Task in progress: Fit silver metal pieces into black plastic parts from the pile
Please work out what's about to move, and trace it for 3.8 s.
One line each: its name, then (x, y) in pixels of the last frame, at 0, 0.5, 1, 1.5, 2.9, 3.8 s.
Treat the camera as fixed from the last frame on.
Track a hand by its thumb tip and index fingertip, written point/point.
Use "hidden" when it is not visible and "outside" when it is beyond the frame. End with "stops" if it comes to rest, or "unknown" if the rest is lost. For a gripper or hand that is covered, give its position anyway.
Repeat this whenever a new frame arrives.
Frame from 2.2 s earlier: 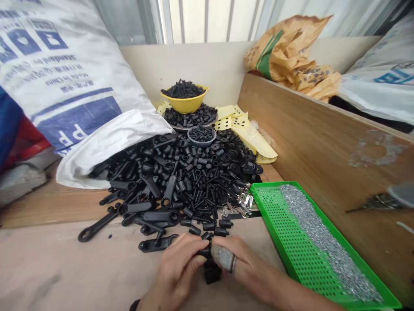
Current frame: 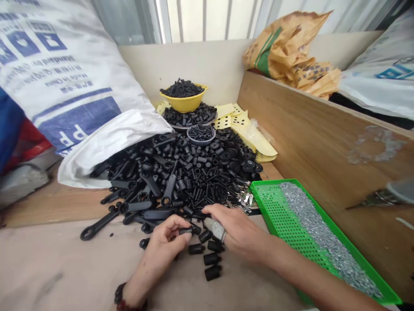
black plastic cylindrical part: (186, 232) (192, 239) (191, 240) (204, 237) hidden hidden
left hand: (193, 237)/(190, 232) (194, 241)/(197, 238) (192, 242)/(197, 238) (188, 237)/(194, 241) (192, 213)/(198, 209) (207, 213)/(209, 213)
right hand: (215, 226)/(202, 221) (220, 237)/(205, 238) (215, 243)/(203, 241) (243, 218)/(227, 216) (221, 213)/(214, 210) (216, 213)/(218, 208)

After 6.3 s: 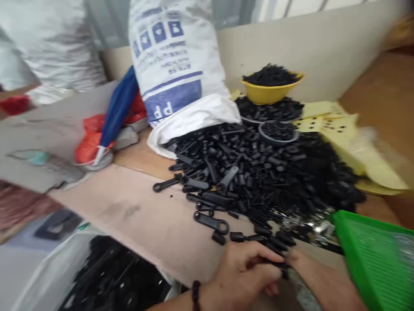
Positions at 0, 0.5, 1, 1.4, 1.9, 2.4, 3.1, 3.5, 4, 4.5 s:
black plastic cylindrical part: (281, 270) (277, 254) (283, 257) (282, 259) (281, 255) (272, 248) hidden hidden hidden hidden
left hand: (287, 267)/(290, 268) (286, 254)/(283, 251) (280, 256)/(300, 258) (289, 255)/(287, 256) (289, 259)/(289, 256) (284, 253)/(279, 247) (254, 225)/(261, 225) (245, 216)/(253, 221) (228, 207)/(236, 214) (263, 228)/(270, 225)

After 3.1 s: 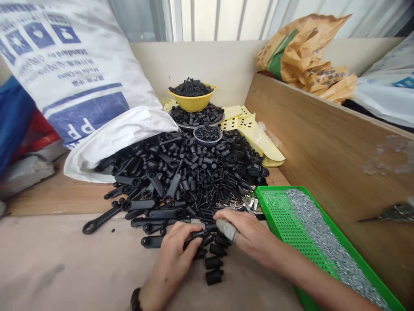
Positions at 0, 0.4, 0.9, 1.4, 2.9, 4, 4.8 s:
black plastic cylindrical part: hidden hidden hidden (205, 236) (217, 252) hidden hidden
left hand: (200, 238)/(206, 234) (192, 231)/(200, 233) (177, 227)/(187, 230) (205, 239)/(210, 233) (220, 253)/(221, 251) (191, 222)/(197, 225) (205, 221)/(212, 222)
right hand: (226, 227)/(214, 229) (216, 219)/(207, 218) (229, 223)/(217, 225) (236, 240)/(220, 242) (235, 269)/(228, 269) (224, 218)/(215, 219) (224, 222)/(221, 230)

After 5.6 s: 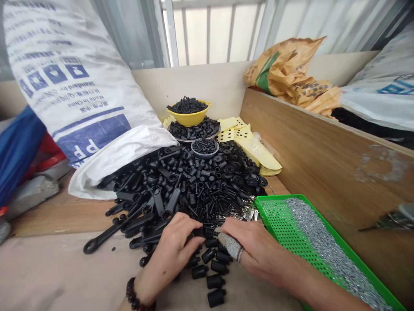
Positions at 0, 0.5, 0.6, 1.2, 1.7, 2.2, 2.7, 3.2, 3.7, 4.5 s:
black plastic cylindrical part: (199, 232) (220, 271) (221, 276) (224, 277) (225, 276) (226, 274) (223, 278) (225, 269) hidden hidden
black plastic cylindrical part: hidden hidden hidden hidden hidden hidden hidden hidden (220, 239) (227, 259)
left hand: (200, 233)/(203, 230) (224, 275)/(226, 269) (223, 279)/(229, 271) (229, 280)/(232, 279) (227, 280)/(232, 277) (226, 279)/(233, 276) (225, 279)/(232, 285) (228, 272)/(233, 271) (220, 243)/(227, 236) (229, 263)/(238, 261)
right hand: (233, 240)/(225, 249) (244, 280)/(232, 288) (241, 285)/(233, 294) (249, 299)/(238, 303) (239, 288)/(240, 304) (239, 286)/(236, 296) (251, 302)/(238, 296) (245, 283)/(234, 288) (239, 249)/(229, 252) (241, 267)/(244, 279)

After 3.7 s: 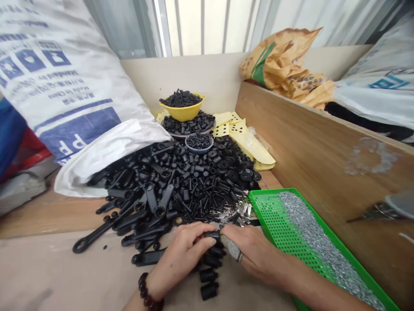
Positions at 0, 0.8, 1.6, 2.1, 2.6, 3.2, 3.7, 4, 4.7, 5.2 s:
black plastic cylindrical part: (212, 235) (218, 255) (219, 268) hidden hidden hidden hidden hidden hidden hidden
black plastic cylindrical part: hidden hidden hidden hidden hidden hidden (199, 215) (217, 238) (210, 247) (210, 257)
left hand: (211, 239)/(219, 232) (219, 259)/(229, 257) (219, 274)/(227, 267) (194, 230)/(195, 241) (198, 230)/(203, 236) (187, 201)/(187, 200) (196, 218)/(201, 211) (215, 240)/(225, 235) (213, 252)/(217, 243) (212, 263)/(217, 253)
right hand: (230, 243)/(221, 247) (232, 261)/(234, 274) (239, 276)/(227, 286) (235, 229)/(227, 234) (231, 232)/(219, 233) (237, 234)/(226, 239) (233, 228)/(231, 235) (233, 250)/(223, 251) (218, 262)/(213, 257) (217, 269)/(219, 267)

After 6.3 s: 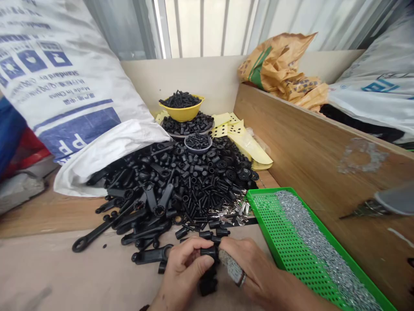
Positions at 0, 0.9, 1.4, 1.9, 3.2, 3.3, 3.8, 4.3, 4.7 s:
black plastic cylindrical part: (209, 253) (217, 261) (218, 264) (220, 267) (230, 248) (229, 248) (229, 248) (229, 248) hidden
left hand: (212, 257)/(215, 251) (218, 268)/(223, 253) (219, 265)/(220, 256) (220, 267)/(222, 264) (188, 236)/(194, 230) (184, 238)/(189, 233) (181, 235)/(190, 233) (177, 233)/(189, 231) (206, 237)/(211, 240)
right hand: (225, 262)/(223, 271) (235, 263)/(230, 277) (235, 276)/(229, 286) (238, 285)/(232, 286) (262, 253)/(243, 256) (260, 252)/(240, 253) (255, 221)/(240, 220) (254, 224)/(238, 223) (237, 243)/(220, 243)

